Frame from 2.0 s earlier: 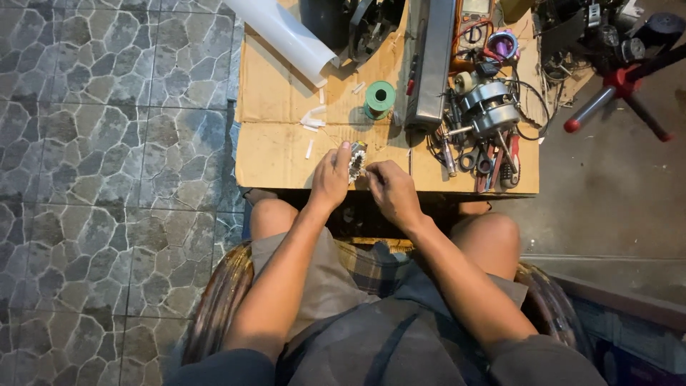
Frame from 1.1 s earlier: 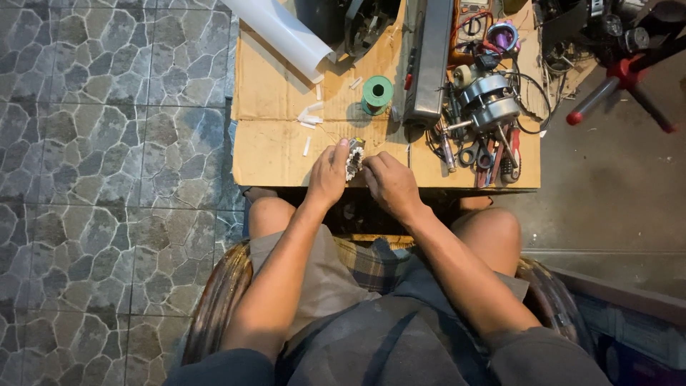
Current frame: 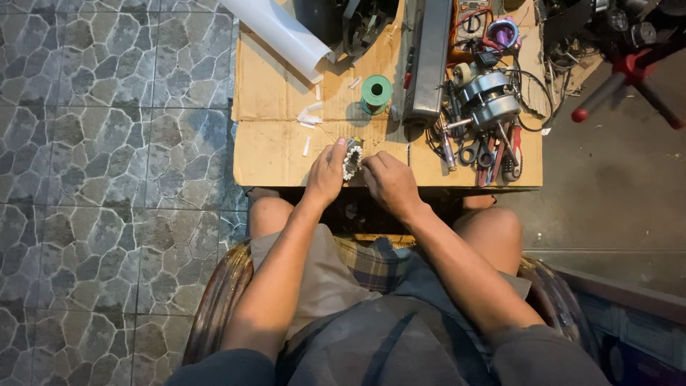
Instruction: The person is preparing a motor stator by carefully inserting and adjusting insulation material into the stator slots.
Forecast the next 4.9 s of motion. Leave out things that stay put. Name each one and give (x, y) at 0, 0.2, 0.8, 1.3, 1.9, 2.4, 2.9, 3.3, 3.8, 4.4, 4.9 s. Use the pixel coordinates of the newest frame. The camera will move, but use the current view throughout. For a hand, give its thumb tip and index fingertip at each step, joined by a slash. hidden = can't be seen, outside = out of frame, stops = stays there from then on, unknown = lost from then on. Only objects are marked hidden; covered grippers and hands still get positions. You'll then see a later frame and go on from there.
metal motor stator with white slot insulation: (352, 159) (352, 159) (353, 158) (354, 156) (353, 157) (353, 157) (355, 158) (353, 158) (360, 160) (377, 166) (378, 165)
left hand: (344, 138)/(349, 154) (345, 137)/(350, 153) (346, 138)/(350, 156) (346, 137)/(349, 156) (346, 137)/(348, 158) (344, 136)/(349, 153) (351, 137)/(347, 158) (345, 136)/(340, 157) (365, 145)/(350, 163) (356, 174)/(354, 168) (360, 171)/(357, 164)
right hand: (364, 168)/(364, 164) (363, 167)/(363, 164) (363, 172)/(363, 168) (368, 169)/(362, 165) (362, 165)/(363, 164) (362, 161)/(364, 162) (381, 163)/(384, 158) (379, 162)/(377, 135) (374, 165)/(370, 156) (368, 181)/(385, 146) (382, 176)/(390, 147)

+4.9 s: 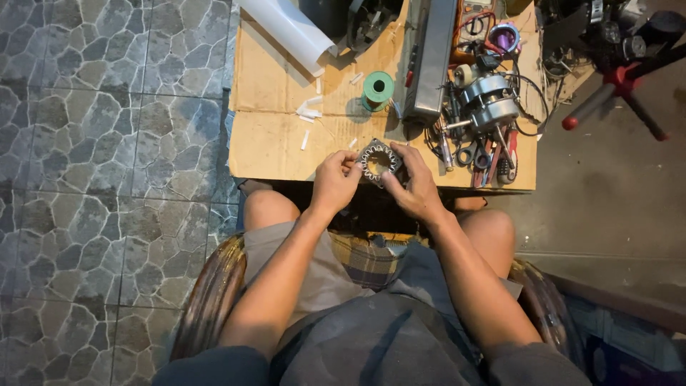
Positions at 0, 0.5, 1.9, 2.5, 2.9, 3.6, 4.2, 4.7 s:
left hand: (359, 168)/(356, 161) (382, 191)/(381, 177) (354, 165)/(362, 155) (356, 169)/(362, 156) (359, 166)/(361, 154) (366, 168)/(361, 158) (358, 161)/(362, 154) (359, 160)/(362, 154)
right hand: (381, 173)/(391, 145) (400, 172)/(392, 146) (388, 175)/(394, 146) stops

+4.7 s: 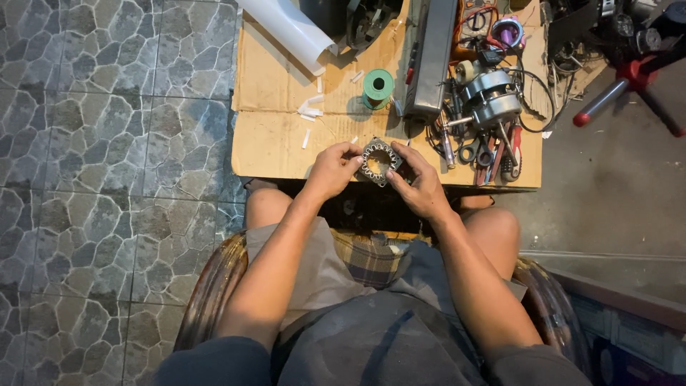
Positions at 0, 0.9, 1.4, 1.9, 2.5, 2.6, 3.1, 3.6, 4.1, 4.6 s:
metal motor stator with white slot insulation: (378, 162) (378, 162) (378, 162) (373, 162) (356, 160) (353, 157) (349, 148) (347, 149) (354, 147) (352, 139)
green spool of copper wire: (377, 89) (377, 89) (377, 89) (377, 89) (377, 89) (377, 89) (377, 89) (377, 89) (377, 89) (374, 107)
left hand: (359, 158)/(362, 152) (362, 154)/(362, 154) (361, 163)/(355, 151) (364, 162)/(358, 157) (338, 150)/(340, 150) (336, 146)/(342, 150) (338, 134)/(339, 143) (336, 137)/(336, 150) (355, 148)/(350, 158) (352, 143)/(346, 153)
right hand: (387, 172)/(392, 144) (387, 172)/(392, 143) (388, 173)/(392, 145) (381, 172)/(386, 142) (361, 160)/(353, 137) (352, 157)/(347, 135) (369, 156)/(360, 125) (368, 160)/(367, 154) (365, 158)/(360, 157) (384, 117)/(367, 97)

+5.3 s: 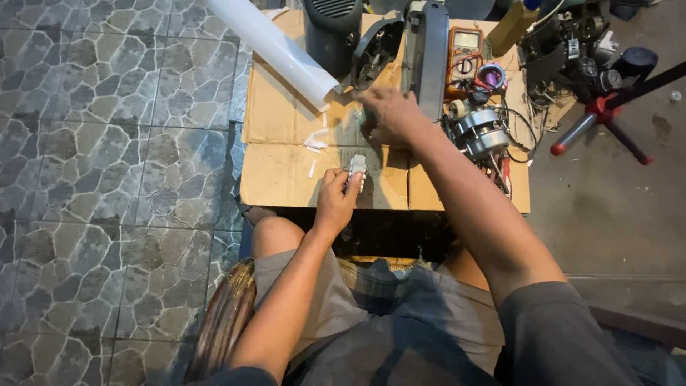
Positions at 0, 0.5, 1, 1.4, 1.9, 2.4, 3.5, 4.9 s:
metal motor stator with white slot insulation: (357, 172) (356, 173) (360, 179) (369, 185) stops
green spool of copper wire: (376, 116) (371, 99) stops
left hand: (357, 175)/(354, 191) (358, 176)/(355, 189) (364, 184)/(356, 191) (379, 199)/(363, 195) (342, 195)/(340, 186) (349, 189)/(347, 186) stops
right hand: (374, 137)/(357, 97) (367, 98)/(386, 87) (373, 182)/(375, 177) (385, 193)/(377, 166) stops

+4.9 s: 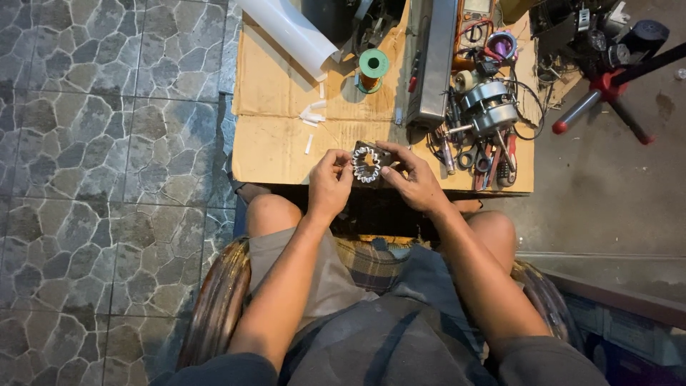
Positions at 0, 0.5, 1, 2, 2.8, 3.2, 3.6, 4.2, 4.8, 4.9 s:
right hand: (384, 171)/(378, 143) (382, 172)/(376, 145) (383, 171)/(377, 144) (383, 169)/(377, 143) (382, 171)/(377, 144) (381, 170)/(376, 143) (381, 168)/(376, 140) (381, 169)/(376, 142) (370, 171)/(365, 139) (367, 173)/(362, 139)

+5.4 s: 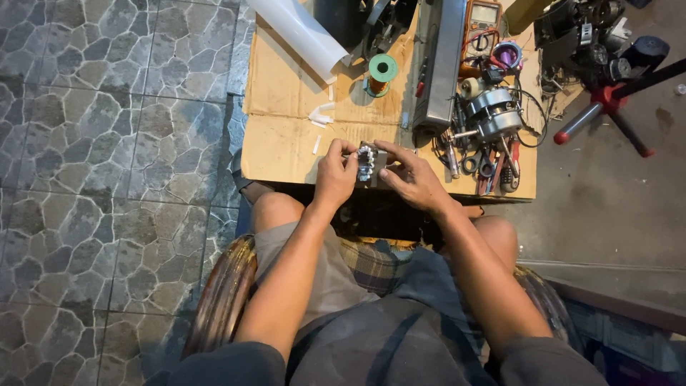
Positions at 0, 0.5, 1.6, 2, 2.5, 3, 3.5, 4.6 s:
left hand: (353, 157)/(352, 154) (353, 157)/(355, 151) (351, 151)/(367, 138) (354, 153)/(369, 138) (350, 154)/(368, 137) (353, 153)/(372, 138) (355, 156)/(369, 142) (346, 155)/(357, 140)
right hand: (380, 173)/(374, 142) (380, 172)/(373, 139) (384, 158)/(371, 135) (378, 152)/(366, 136) (374, 155)/(363, 137) (384, 158)/(369, 137) (386, 164)/(375, 142) (377, 161)/(377, 154)

